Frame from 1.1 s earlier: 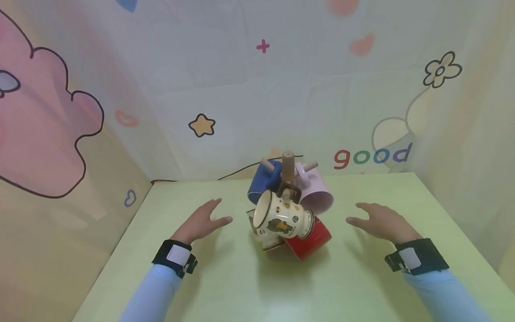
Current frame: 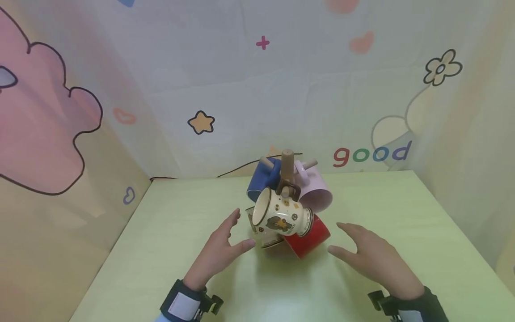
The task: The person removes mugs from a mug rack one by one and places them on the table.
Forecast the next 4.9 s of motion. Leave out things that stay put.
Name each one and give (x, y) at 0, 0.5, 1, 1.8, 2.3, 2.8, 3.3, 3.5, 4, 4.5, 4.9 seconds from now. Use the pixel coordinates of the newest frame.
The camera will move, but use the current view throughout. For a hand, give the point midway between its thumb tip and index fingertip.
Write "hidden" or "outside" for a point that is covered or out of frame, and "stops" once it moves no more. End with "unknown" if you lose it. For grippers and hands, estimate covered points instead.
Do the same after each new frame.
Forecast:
cream patterned mug: (282, 215) (282, 215) (283, 215) (275, 223) (280, 246) (291, 251) (295, 247) (304, 242) (342, 223) (378, 194) (371, 193)
left hand: (252, 219) (269, 216) (276, 209) (269, 216) (278, 235) (291, 243) (290, 236) (280, 231) (248, 226) (244, 226) (242, 227)
right hand: (331, 231) (322, 235) (322, 233) (325, 229) (311, 241) (310, 254) (313, 246) (322, 242) (358, 225) (389, 198) (376, 198)

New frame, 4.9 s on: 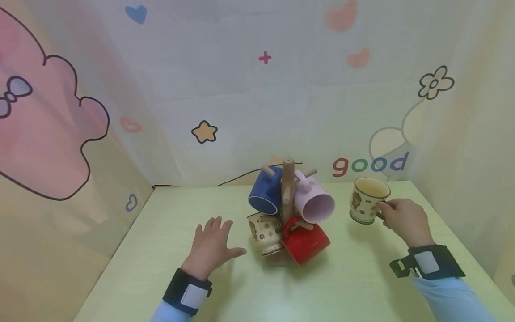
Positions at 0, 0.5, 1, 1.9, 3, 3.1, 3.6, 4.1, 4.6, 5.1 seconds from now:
cream patterned mug: (369, 200) (369, 194) (363, 185) (361, 180) stops
wooden mug rack: (287, 199) (287, 199) (287, 199) (287, 199) (287, 199) (287, 199) (287, 199) (285, 188) stops
left hand: (243, 233) (242, 235) (242, 236) (245, 237) (239, 199) (243, 190) (266, 166) (272, 169) stops
right hand: (374, 206) (373, 202) (367, 191) (364, 188) (364, 171) (353, 168) (292, 197) (287, 201) (287, 199) (291, 198)

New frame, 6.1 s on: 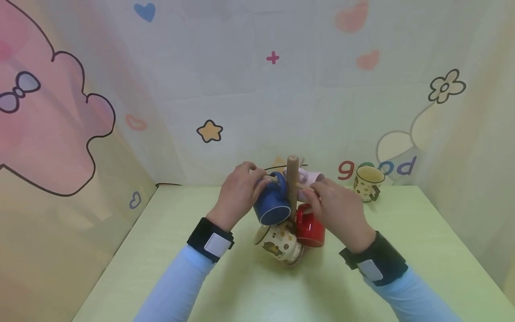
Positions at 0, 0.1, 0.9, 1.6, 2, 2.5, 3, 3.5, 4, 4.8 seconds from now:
left hand: (272, 178) (272, 179) (273, 183) (272, 186) (275, 187) (276, 188) (269, 186) (254, 190) (258, 204) (268, 206)
right hand: (309, 194) (310, 193) (311, 187) (312, 183) (312, 181) (313, 179) (312, 178) (325, 189) (328, 199) (330, 207)

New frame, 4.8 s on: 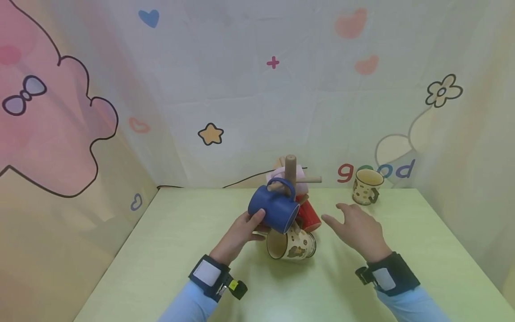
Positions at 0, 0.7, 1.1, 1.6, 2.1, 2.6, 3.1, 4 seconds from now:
blue mug: (274, 208) (272, 208) (270, 208) (259, 207) (253, 206) (247, 209) (255, 224) (263, 229)
left hand: (268, 207) (267, 203) (265, 203) (254, 200) (248, 199) (243, 201) (255, 215) (263, 220)

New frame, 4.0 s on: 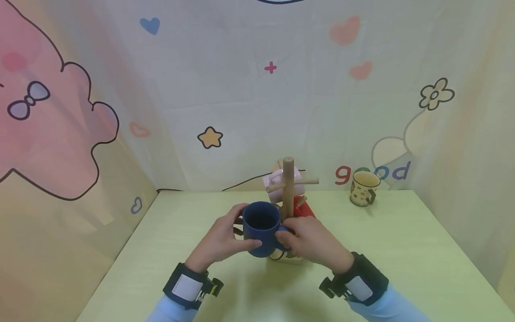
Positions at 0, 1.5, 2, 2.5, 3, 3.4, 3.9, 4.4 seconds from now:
blue mug: (262, 229) (340, 211) (363, 210) (378, 216) (383, 218) (393, 215) (390, 211) (387, 208)
left hand: (262, 221) (231, 233) (232, 233) (232, 234) stops
right hand: (281, 233) (351, 222) (372, 220) (385, 224) (390, 226) (399, 222) unknown

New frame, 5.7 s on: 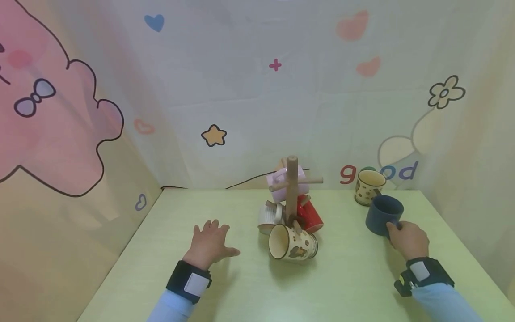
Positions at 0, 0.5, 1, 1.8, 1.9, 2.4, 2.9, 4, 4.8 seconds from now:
wooden mug rack: (291, 196) (291, 196) (291, 196) (291, 196) (291, 196) (292, 194) (292, 194) (291, 178) (291, 189)
left hand: (238, 237) (240, 231) (253, 211) (280, 191) (280, 193) (290, 193) (288, 188) (280, 163) (273, 166)
right hand: (387, 225) (393, 216) (350, 196) (312, 181) (312, 181) (310, 174) (314, 167) (290, 196) (306, 185)

